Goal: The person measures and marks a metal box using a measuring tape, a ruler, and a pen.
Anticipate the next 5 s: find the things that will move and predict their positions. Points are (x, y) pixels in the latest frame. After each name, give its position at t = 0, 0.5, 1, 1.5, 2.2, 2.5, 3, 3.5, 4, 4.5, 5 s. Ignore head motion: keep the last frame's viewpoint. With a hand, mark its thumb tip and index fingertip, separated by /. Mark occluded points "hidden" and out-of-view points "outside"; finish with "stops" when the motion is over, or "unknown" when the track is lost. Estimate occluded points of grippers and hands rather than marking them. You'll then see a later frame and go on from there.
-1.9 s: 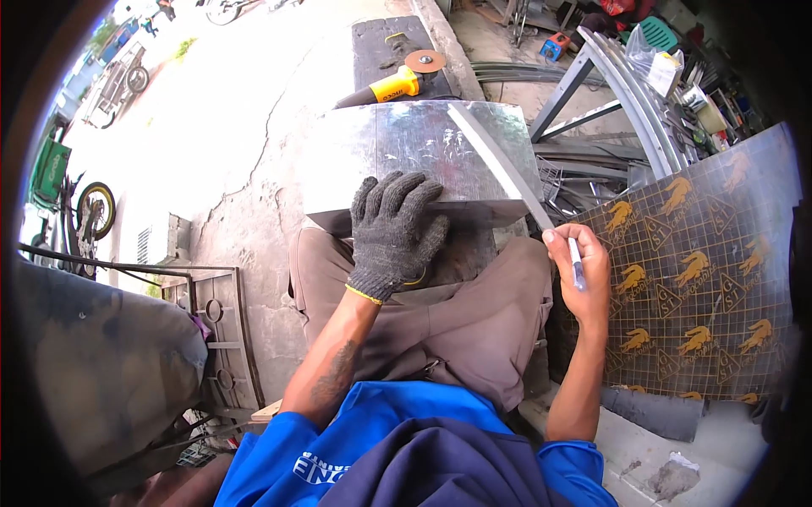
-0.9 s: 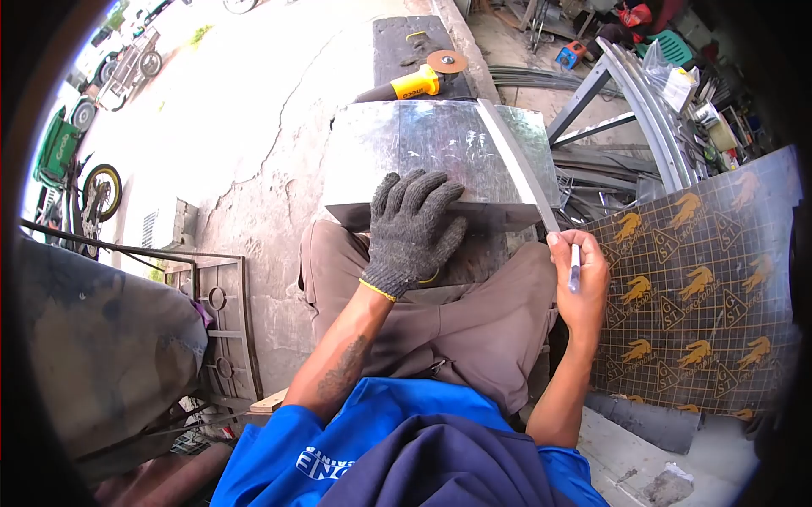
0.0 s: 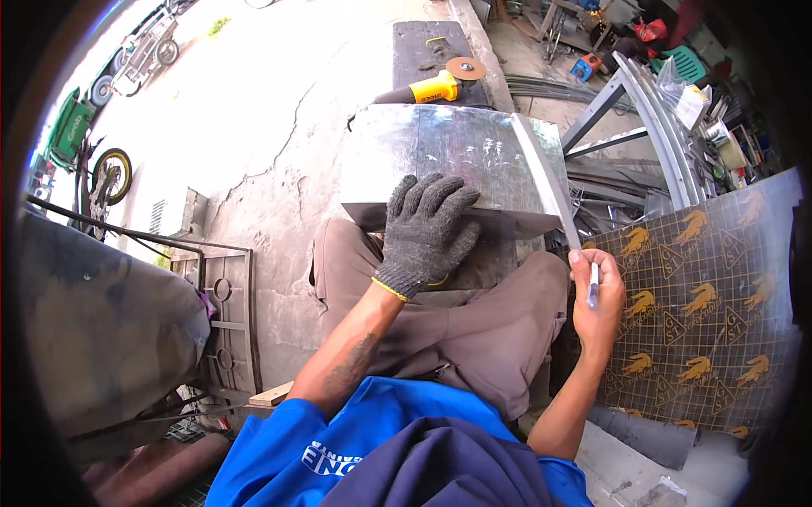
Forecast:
steel ruler: (551, 181) (479, 173) (501, 169) (426, 201) (452, 230) stops
white pen: (594, 284) (556, 271) (569, 270) (471, 273) (563, 304) (523, 301) (580, 272) (567, 130) (552, 129) stops
black and yellow tape measure: hidden hidden hidden hidden (396, 290) (379, 320) (472, 261) (441, 132) (435, 133) (433, 135) (429, 134)
left hand: (470, 230)/(471, 195) (465, 234)/(467, 200) (466, 234)/(468, 202) (450, 278)/(447, 251) (405, 308)/(397, 267) (385, 286)/(394, 271) (514, 259)/(501, 223) (486, 115)/(454, 103) (483, 114)/(448, 104) (472, 121)/(438, 107) (478, 116)/(443, 103)
right hand: (575, 252)/(580, 260) (531, 241)/(541, 246) (543, 240)/(551, 247) (447, 259)/(463, 241) (557, 276)/(550, 261) (474, 297)/(487, 267) (543, 256)/(557, 242) (562, 123)/(576, 122) (550, 124)/(559, 123) (555, 121)/(558, 126) (557, 120)/(555, 122)

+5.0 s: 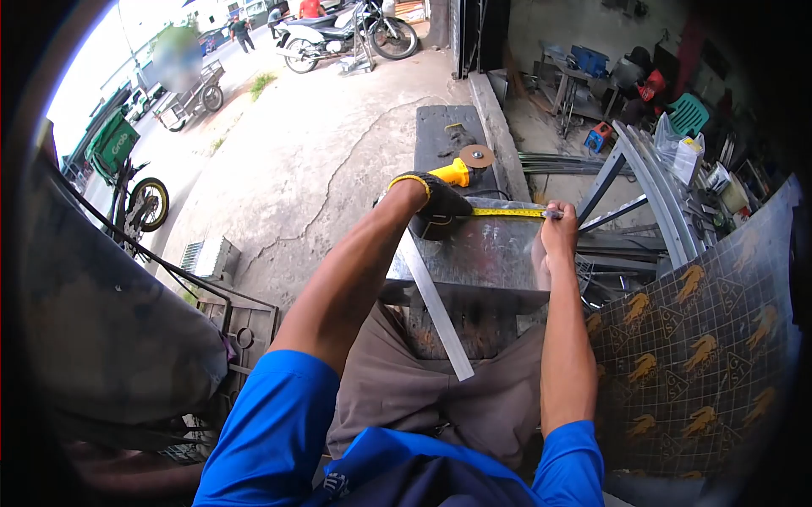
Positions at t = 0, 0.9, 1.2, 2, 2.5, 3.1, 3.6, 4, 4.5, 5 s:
white pen: (552, 213) (557, 215) (558, 214) (556, 216) (558, 215) (563, 215) (553, 189) (576, 216) (567, 215) (533, 172)
right hand: (551, 202)/(551, 204) (553, 206)/(557, 206) (553, 206)/(556, 205) (550, 207)/(556, 205) (552, 203)/(558, 207) (561, 199)/(567, 203) (534, 161)/(527, 169) (555, 200)/(561, 198) (548, 199)/(554, 198) (508, 150)/(503, 168)

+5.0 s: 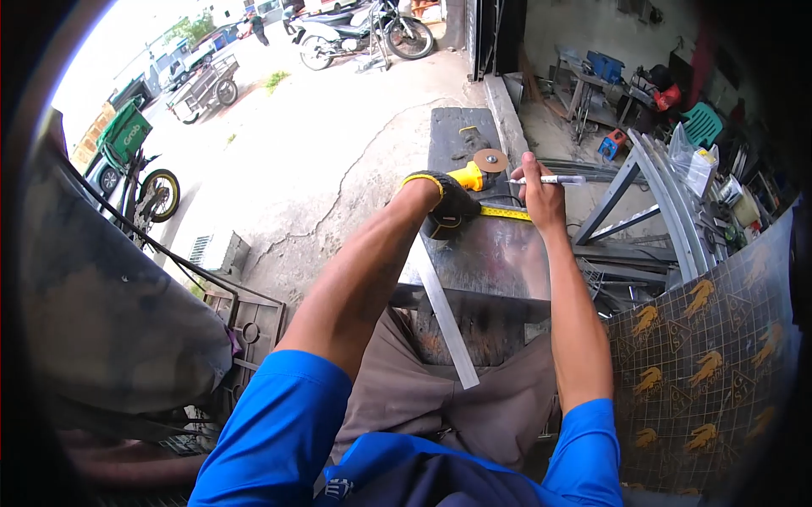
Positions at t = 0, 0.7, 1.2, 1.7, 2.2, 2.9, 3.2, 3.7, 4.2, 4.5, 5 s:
right hand: (524, 157)/(518, 174) (529, 163)/(517, 181) (518, 167)/(513, 187) (522, 165)/(516, 187) (518, 167)/(516, 187) (517, 168)/(515, 190) (515, 169)/(516, 190) (513, 170)/(520, 190) (516, 178)/(524, 195) stops

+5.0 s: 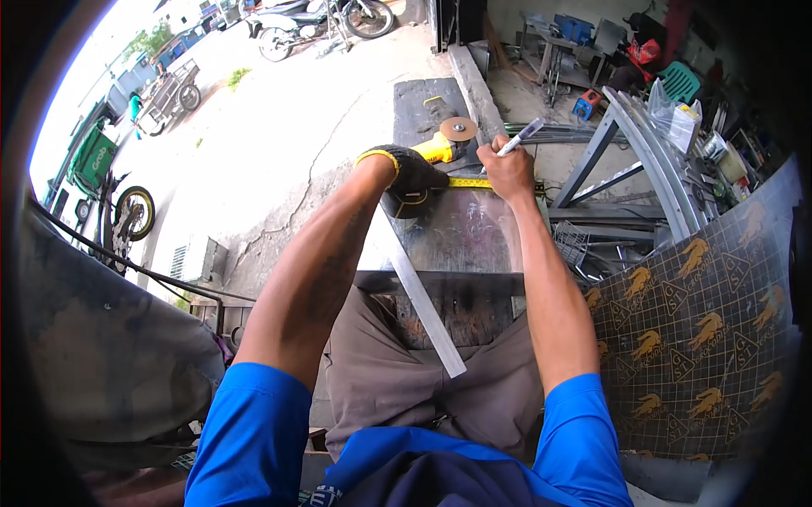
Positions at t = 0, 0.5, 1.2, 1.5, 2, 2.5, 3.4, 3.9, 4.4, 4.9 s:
steel ruler: (416, 289) (416, 289) (416, 289) (416, 289) (416, 289) (396, 270) (463, 268) (479, 254) (480, 266) (481, 267)
white pen: (514, 143) (514, 144) (560, 169) (615, 317) (576, 363) (449, 370) (505, 378) (508, 368) (510, 373) (499, 369)
black and yellow tape measure: (408, 201) (407, 201) (411, 203) (404, 208) (390, 396) (435, 352) (437, 339) (438, 331) stops
right hand: (484, 145)/(498, 159) (483, 145)/(497, 158) (532, 136)/(532, 164) (609, 277)/(599, 307) (564, 319)/(534, 325) (421, 347)/(442, 333) (475, 341)/(493, 347) (482, 330)/(493, 335) (497, 332)/(496, 314) (472, 337)/(492, 308)

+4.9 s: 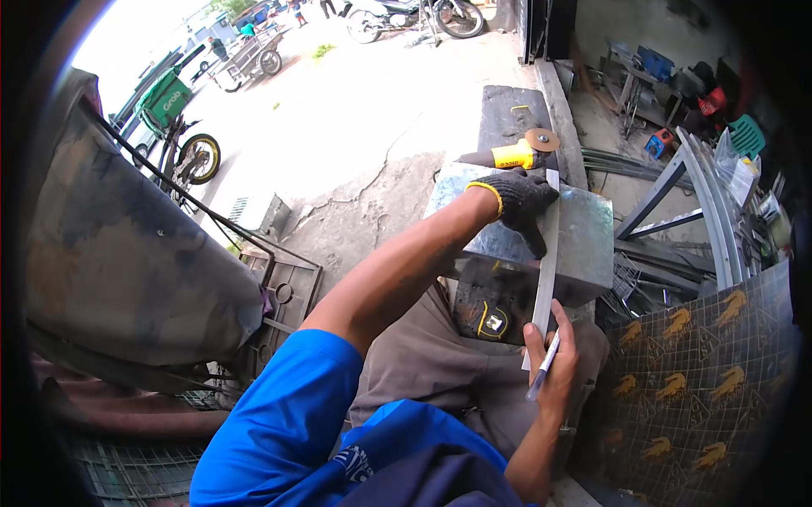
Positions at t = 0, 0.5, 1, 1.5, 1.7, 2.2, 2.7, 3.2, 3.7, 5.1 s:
white pen: (546, 364) (546, 365) (546, 366) (542, 368) (537, 369) (540, 370) (538, 370) (532, 370) stops

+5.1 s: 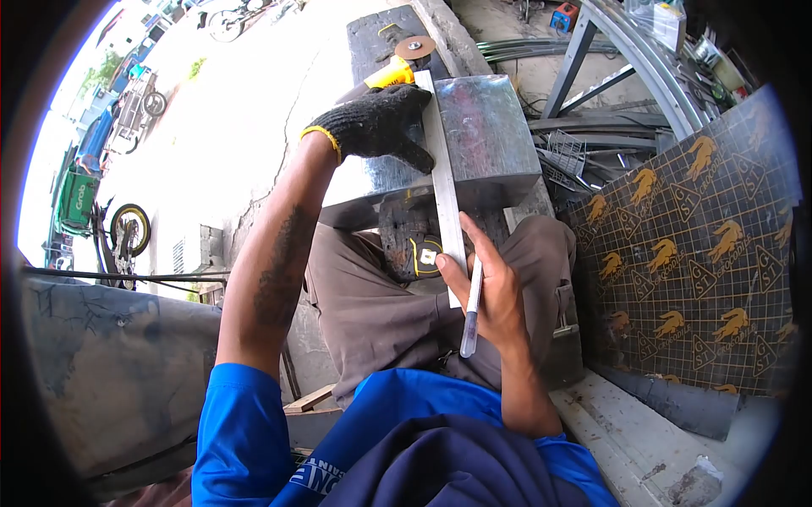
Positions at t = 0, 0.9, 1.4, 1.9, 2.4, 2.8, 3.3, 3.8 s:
white pen: (473, 305) (474, 305) (474, 305) (472, 306) (473, 305) (472, 306) (474, 305) (532, 181)
right hand: (443, 263)/(466, 221) (443, 261)/(466, 219) (443, 262)/(465, 221) (443, 262)/(466, 222) (442, 262)/(466, 221) (442, 261)/(466, 221) (440, 262)/(464, 219) (488, 129)/(485, 126)

